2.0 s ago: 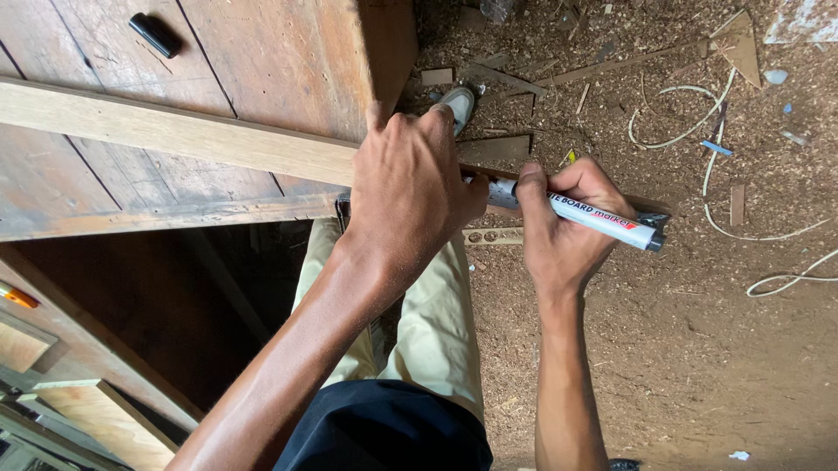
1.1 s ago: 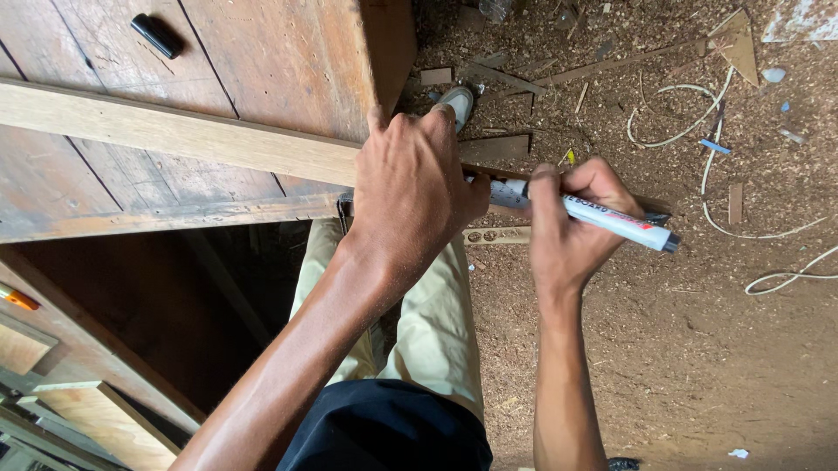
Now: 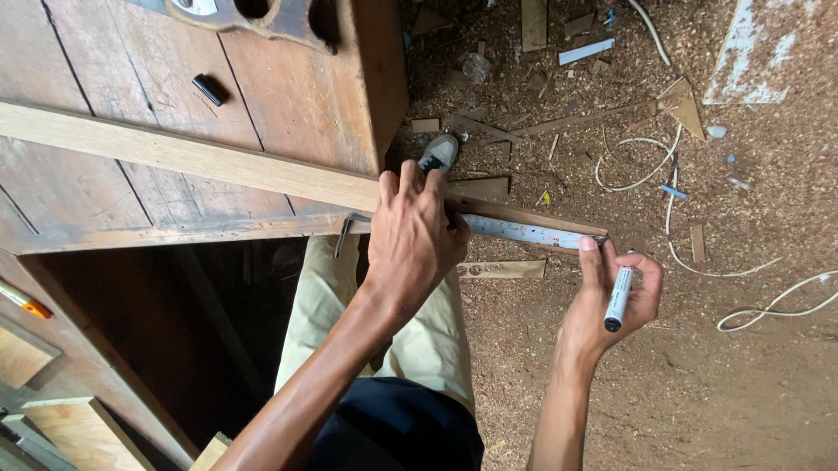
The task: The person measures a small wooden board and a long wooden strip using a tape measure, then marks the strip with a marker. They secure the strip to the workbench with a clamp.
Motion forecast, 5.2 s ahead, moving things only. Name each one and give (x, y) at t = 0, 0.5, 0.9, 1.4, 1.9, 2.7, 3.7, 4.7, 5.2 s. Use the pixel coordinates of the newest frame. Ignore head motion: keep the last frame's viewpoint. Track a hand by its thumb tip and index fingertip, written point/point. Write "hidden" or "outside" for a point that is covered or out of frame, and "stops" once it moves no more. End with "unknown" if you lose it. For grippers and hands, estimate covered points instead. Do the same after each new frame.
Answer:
white whiteboard marker: (619, 294) (622, 293) (595, 349) (447, 348) (437, 366) (461, 327) (433, 284) (435, 271) (438, 274)
yellow and black tape measure: (432, 220) (437, 234) (362, 287) (282, 301) (240, 299) (372, 118) (433, 101) (432, 91) (419, 86)
left hand: (450, 216)/(433, 185) (461, 231)/(452, 212) (393, 283)/(371, 263) (298, 290)/(308, 284) (267, 306)/(267, 280) (389, 135)/(375, 121) (421, 131)/(429, 96) (434, 123)/(468, 43) (439, 130)/(443, 38)
right hand: (590, 245)/(614, 257) (596, 243)/(621, 255) (554, 306)/(565, 299) (421, 315)/(407, 300) (390, 320)/(425, 320) (435, 287)/(454, 306) (404, 253)/(425, 268) (413, 235)/(427, 251) (414, 235)/(430, 253)

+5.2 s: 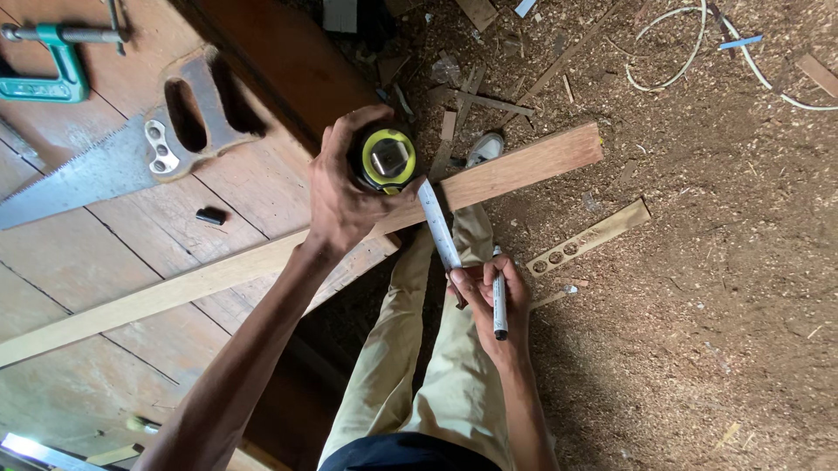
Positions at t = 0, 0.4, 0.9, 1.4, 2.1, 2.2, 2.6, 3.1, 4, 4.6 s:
white whiteboard marker: (499, 298) (499, 297) (496, 305) (496, 325) (503, 316) (503, 313) (503, 314) (507, 309) (505, 302) (562, 265)
yellow and black tape measure: (384, 158) (397, 151) (400, 149) (380, 149) (363, 142) (368, 150) (393, 147) (405, 147) (426, 149) (406, 146)
left hand: (422, 180)/(379, 113) (427, 177)/(396, 96) (421, 170)/(401, 98) (401, 190)/(372, 74) (406, 175)/(375, 100) (407, 174)/(385, 107) (416, 177)/(404, 129) (408, 163)/(406, 120) (425, 158)/(410, 83) (414, 161)/(404, 88)
right hand: (458, 274)/(481, 282) (459, 274)/(483, 282) (452, 281)/(479, 287) (446, 300)/(474, 306) (458, 291)/(486, 300) (460, 290)/(486, 299) (461, 291)/(485, 300) (466, 287)/(490, 298) (466, 281)/(491, 288) (553, 232)/(549, 226)

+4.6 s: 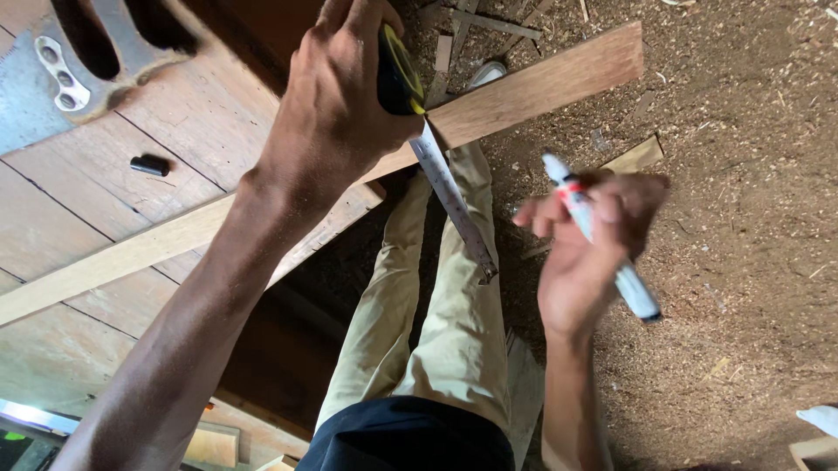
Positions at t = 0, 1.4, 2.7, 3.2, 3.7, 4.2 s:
white whiteboard marker: (600, 235) (473, 196) (458, 209) (482, 239) (477, 355) outside
yellow and black tape measure: (399, 75) (396, 81) (398, 88) (398, 93) (180, 271) outside
left hand: (409, 97)/outside (423, 96)/outside (414, 115)/outside (410, 129)/(383, 24) (262, 267)/(202, 225) outside/(68, 452)
right hand: (592, 194)/(584, 185) (441, 172)/(460, 157) (434, 185)/(453, 170) (451, 203)/(473, 190) (393, 329)/(421, 311) outside

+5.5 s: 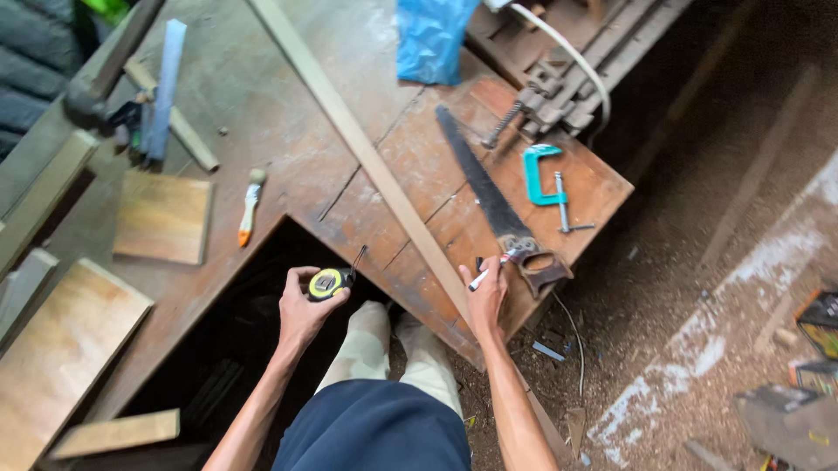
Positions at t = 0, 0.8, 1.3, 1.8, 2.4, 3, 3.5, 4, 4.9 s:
white whiteboard marker: (486, 273) (332, 243) (275, 217) (274, 214) (275, 228) (273, 201) (182, 190) stops
black marker cap: (479, 263) (313, 244) (245, 229) (235, 230) (232, 241) (239, 231) (171, 212) stops
yellow and black tape measure: (327, 283) (169, 232) (175, 239) stops
left hand: (346, 290)/(317, 271) (144, 231)/(106, 217) (166, 235)/(164, 215) (170, 223)/(178, 210) (156, 233)/(165, 219) (183, 216)/(190, 208) (178, 221)/(168, 211) (410, 300)/(413, 285) (471, 274)/(483, 255)
right hand: (462, 268)/(483, 266) (257, 240)/(268, 234) (178, 220)/(196, 214) (192, 181)/(194, 192) (188, 200)/(200, 214) (179, 205)/(199, 204) (291, 256)/(304, 255) (482, 294)/(485, 295) (563, 202)/(570, 205)

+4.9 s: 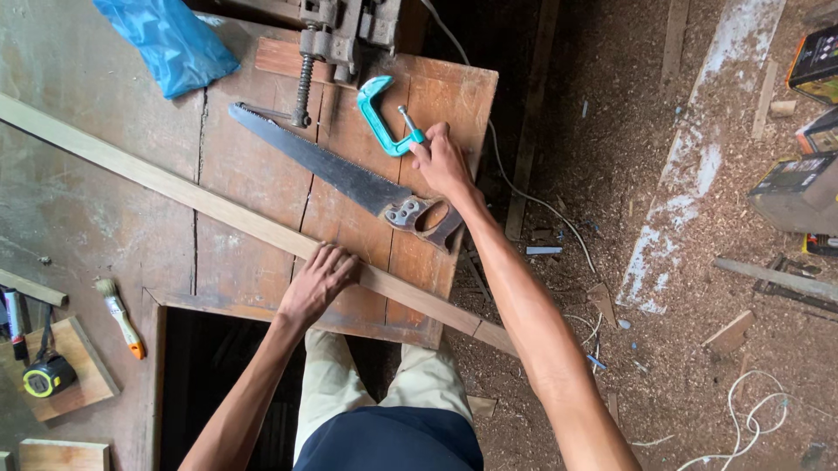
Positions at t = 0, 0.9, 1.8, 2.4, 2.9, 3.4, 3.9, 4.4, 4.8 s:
long wooden strip: (196, 198) (196, 198) (241, 200) (248, 196) (292, 204) (292, 216) (324, 216) stops
teal C-clamp: (388, 123) (505, 313) (510, 333) (492, 365) (492, 346) (483, 344) (487, 344) (452, 354) (450, 340)
left hand: (350, 281)/(353, 253) (340, 265)/(354, 237) (350, 270)/(358, 244) (447, 302)/(451, 282) (455, 308)/(480, 287) (460, 315)/(477, 296) (452, 334)/(456, 318) (453, 340)/(456, 337) (457, 357)/(451, 348)
right hand: (412, 145)/(428, 143) (523, 352)/(526, 330) (519, 367)/(524, 346) (488, 381)/(497, 369) (486, 351)/(494, 345) (478, 350)/(487, 344) (484, 346)/(493, 342) (474, 386)/(475, 379) (468, 359)/(467, 347)

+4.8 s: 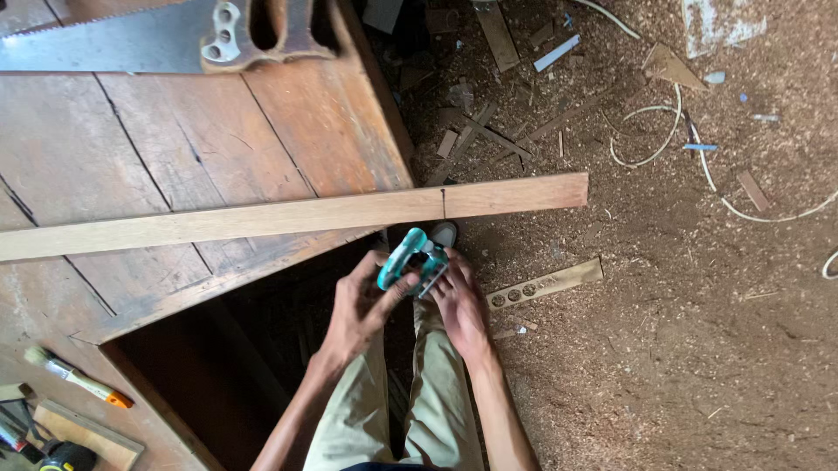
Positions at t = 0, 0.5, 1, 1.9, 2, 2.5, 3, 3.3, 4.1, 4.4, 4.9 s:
teal C-clamp: (412, 264) (414, 271) (406, 266) (404, 234) (405, 231) (400, 230) (413, 257) (414, 256) (428, 265) (425, 260) (416, 260)
left hand: (412, 283)/(402, 276) (418, 281)/(411, 276) (410, 276)/(403, 273) (421, 241)/(410, 239) (421, 239)/(408, 238) (423, 236)/(407, 241) (426, 265)/(411, 262) (425, 266)/(409, 264) (428, 274)/(415, 270) (422, 270)/(410, 266) (416, 270)/(406, 266)
right hand: (457, 273)/(450, 260) (471, 251)/(452, 246) (479, 273)/(445, 283) (448, 239)/(429, 246) (446, 234)/(425, 238) (431, 219)/(418, 214) (470, 238)/(451, 232) (478, 257)/(459, 256) (496, 243)/(457, 237) (501, 247)/(472, 261) (485, 254)/(477, 256)

